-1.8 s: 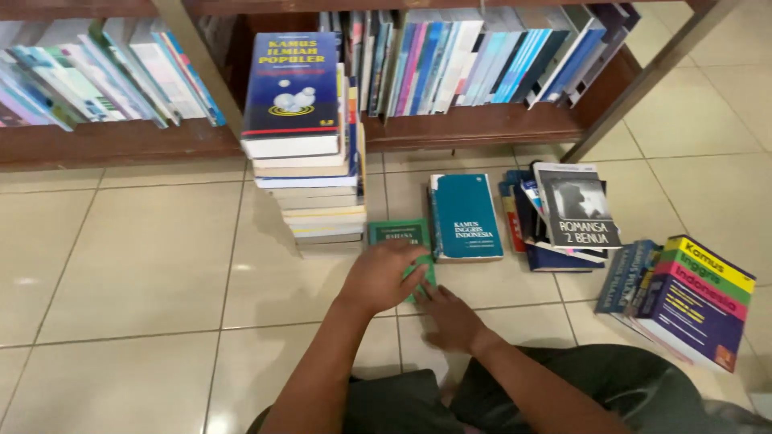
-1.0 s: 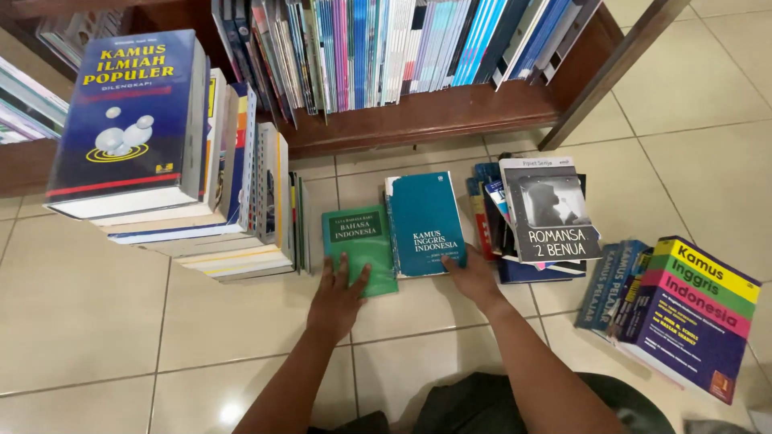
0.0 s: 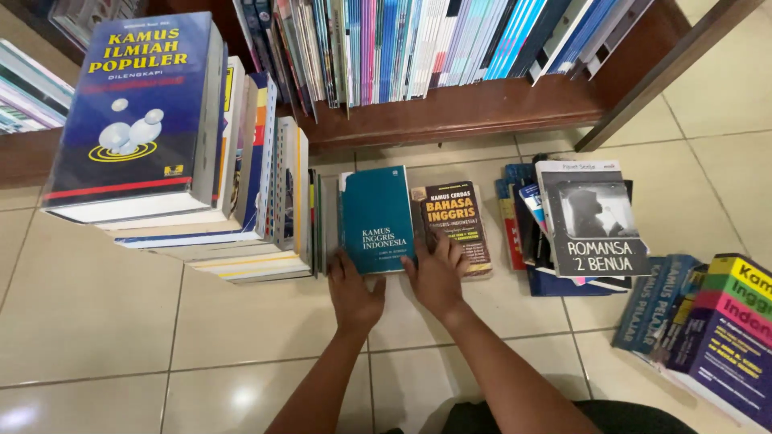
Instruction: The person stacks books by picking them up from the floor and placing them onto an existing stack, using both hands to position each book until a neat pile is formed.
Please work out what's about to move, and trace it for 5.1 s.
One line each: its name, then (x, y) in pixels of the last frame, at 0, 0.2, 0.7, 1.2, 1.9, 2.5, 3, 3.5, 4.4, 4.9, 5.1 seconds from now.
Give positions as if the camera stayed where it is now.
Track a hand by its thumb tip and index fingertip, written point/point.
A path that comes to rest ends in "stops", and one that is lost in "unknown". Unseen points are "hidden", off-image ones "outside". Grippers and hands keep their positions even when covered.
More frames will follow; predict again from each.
brown Bahasa Inggris book: (454, 227) (453, 229) (454, 234) (427, 185) (380, 218) (391, 221) stops
grey Romansa 2 Benua book: (592, 218) (592, 218) (592, 218) (592, 218) (592, 218) (597, 226) (571, 236) (489, 216) (456, 223) stops
left hand: (385, 278)/(345, 252) (375, 277)/(346, 251) (380, 275)/(347, 245) (356, 262)/(340, 235) (372, 263)/(344, 236) (554, 320)/(555, 274) (552, 286)/(521, 251) (462, 275)/(430, 236) (462, 323)/(453, 289) stops
right hand: (401, 260)/(415, 235) (431, 240)/(463, 216) (462, 244)/(494, 244) (439, 201)/(457, 197) (406, 257)/(413, 240) (627, 265)/(648, 245) (615, 262)/(637, 246) (553, 276)/(574, 228) (465, 304)/(458, 270) (466, 305)/(465, 279) (469, 293)/(465, 283)

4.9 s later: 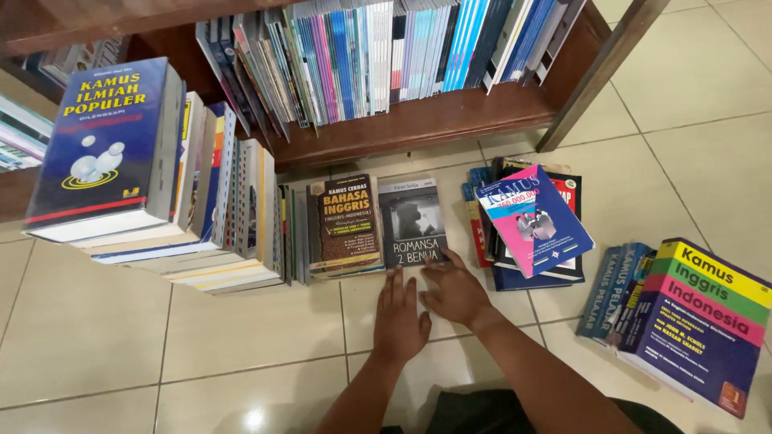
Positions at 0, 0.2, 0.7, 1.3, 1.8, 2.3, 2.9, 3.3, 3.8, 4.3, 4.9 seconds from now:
grey Romansa 2 Benua book: (413, 223) (411, 226) (413, 224) (342, 232) (337, 223) (342, 225) (344, 221) (318, 231) hidden hidden hidden
pink and blue Kamus book: (534, 222) (534, 222) (534, 222) (534, 222) (534, 222) (534, 222) (540, 222) (369, 205) (327, 226) stops
red, white and black Kamus Lengkap book: (566, 193) (566, 193) (566, 193) (566, 193) (566, 193) (566, 193) (566, 193) (566, 193) (566, 193) (566, 193) (548, 213)
left hand: (426, 313)/(413, 280) (426, 316)/(412, 284) (358, 262)/(330, 244) (315, 259)/(300, 245) (323, 261)/(305, 242) (328, 263)/(311, 241) (348, 253)/(319, 231) (295, 257)/(302, 238) (322, 260)/(309, 239) (335, 261)/(315, 237) (448, 295)/(445, 262)
right hand: (425, 297)/(424, 273) (428, 286)/(426, 277) (433, 247)/(443, 242) (371, 263)/(383, 226) (362, 276)/(361, 227) (368, 272)/(367, 232) (563, 223)/(602, 226) (412, 215)/(412, 222) (371, 261)/(360, 242) (428, 273)/(429, 233) (569, 236)/(591, 256)

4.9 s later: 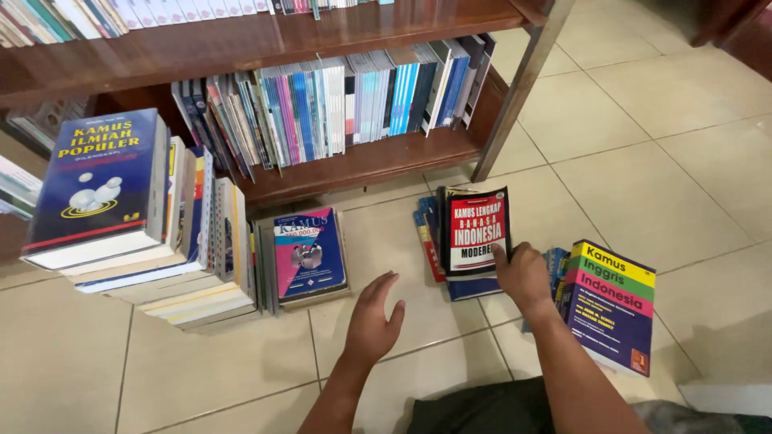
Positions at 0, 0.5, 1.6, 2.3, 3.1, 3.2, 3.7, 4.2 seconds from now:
red, white and black Kamus Lengkap book: (478, 230) (300, 236) (289, 246) (283, 253) hidden hidden hidden hidden
worn striped Kamus Inggris Indonesia book: hidden (455, 244) (463, 231) (375, 223) (292, 242) (286, 239) (291, 243) (291, 243)
navy hardcover dictionary: (473, 288) (473, 288) (473, 288) (473, 288) (473, 288) (473, 288) (465, 248) (422, 240)
left hand: (402, 305)/(396, 276) (339, 288)/(298, 255) (310, 278)/(294, 257) (350, 270)/(327, 239) (277, 287)/(248, 271) (284, 283)/(240, 265) (416, 316)/(407, 283) (405, 321)/(394, 294)
right hand: (496, 247)/(516, 262) (344, 246)/(352, 260) (485, 255)/(496, 268) (403, 242)/(410, 244) (314, 276)/(328, 250) (347, 279)/(352, 249) (496, 263)/(505, 276) (450, 256)/(445, 258)

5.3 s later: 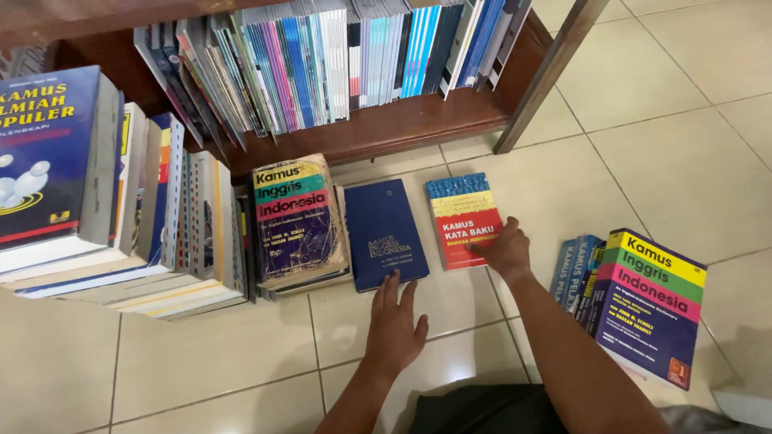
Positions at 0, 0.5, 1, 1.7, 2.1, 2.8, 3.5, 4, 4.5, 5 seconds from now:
red Kamus Kata Baku book: (466, 221) (465, 225) (461, 202) (293, 212) (302, 214) (283, 211) (283, 211) (283, 211) (283, 211) hidden
new striped Kamus Inggris Indonesia book: (651, 306) (651, 306) (651, 306) (651, 306) (651, 306) (651, 306) (643, 297) (611, 287) (339, 192) (289, 208)
left hand: (422, 318)/(412, 283) (419, 315)/(408, 282) (392, 277)/(390, 254) (263, 267)/(229, 255) (271, 269)/(239, 257) (358, 275)/(329, 250) (622, 331)/(598, 299) (565, 316)/(543, 299) (289, 278)/(269, 247) (316, 275)/(257, 258)
right hand: (469, 249)/(510, 225) (482, 239)/(496, 234) (474, 213)/(494, 192) (310, 237)/(331, 200) (317, 240)/(323, 203) (416, 263)/(433, 217) (650, 342)/(670, 329) (670, 343)/(660, 306) (396, 277)/(402, 206) (317, 251)/(328, 224)

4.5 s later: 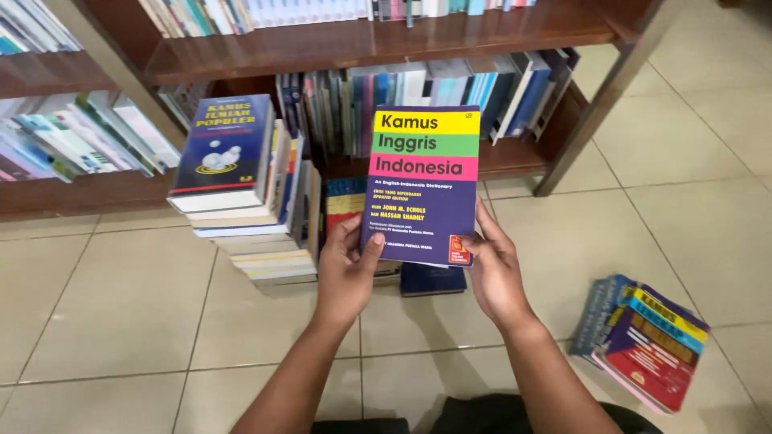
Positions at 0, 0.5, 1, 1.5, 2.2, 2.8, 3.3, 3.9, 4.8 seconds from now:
new striped Kamus Inggris Indonesia book: (422, 184) (370, 202) (379, 210) (363, 204) (363, 204) (363, 204) (363, 204) (363, 204) hidden
Kamus Lengkap 10 Milliard book: (655, 347) (655, 347) (655, 347) (645, 328) (634, 351) (519, 282) (436, 277) (362, 188) (360, 195)
left hand: (381, 236)/(366, 215) (386, 253)/(344, 233) (383, 268)/(348, 239) (456, 316)/(451, 283) (609, 357)/(590, 325) (504, 314)/(504, 288) (401, 305)/(404, 282) (369, 252)/(327, 214) (365, 254)/(330, 229)
right hand: (461, 246)/(472, 196) (390, 235)/(401, 217) (408, 244)/(408, 220) (607, 306)/(623, 288) (692, 396)/(674, 394) (572, 350)/(578, 304) (456, 323)/(454, 296) (390, 229)/(390, 194) (383, 249)/(381, 213)

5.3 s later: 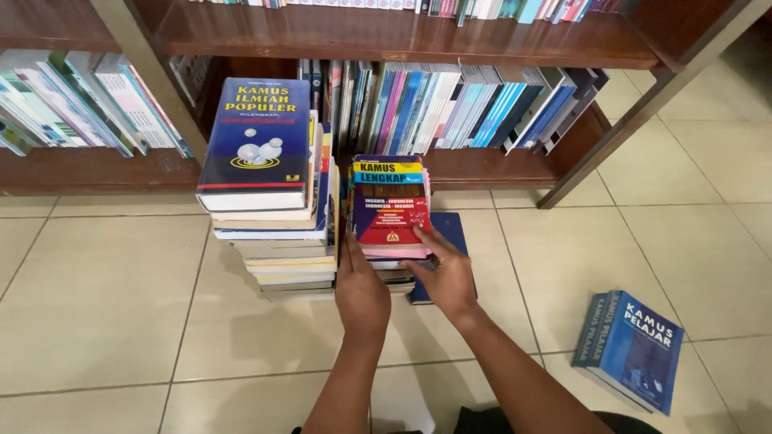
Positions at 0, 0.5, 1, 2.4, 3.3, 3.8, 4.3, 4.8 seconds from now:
Kamus Lengkap 10 Milliard book: (391, 205) (378, 259) stops
blue Kamus Pelajar book: (641, 351) (668, 337) (654, 343) (383, 198) (391, 201) stops
blue Kamus Pelajar book: (589, 332) (589, 332) (589, 332) (589, 332) (589, 332) (623, 350) (613, 345) (604, 339)
left hand: (371, 269)/(351, 232) (524, 350)/(520, 307) (600, 376)/(589, 357) (371, 228)/(360, 197) (429, 236)/(407, 202) (571, 383)/(570, 348) (572, 363)/(555, 344) (578, 372)/(571, 363)
right hand: (402, 265)/(413, 227) (613, 331)/(629, 304) (624, 372)/(659, 371) (411, 226)/(414, 201) (457, 275)/(482, 228) (641, 401)/(661, 396) (661, 398)/(640, 387) (655, 381)/(661, 388)

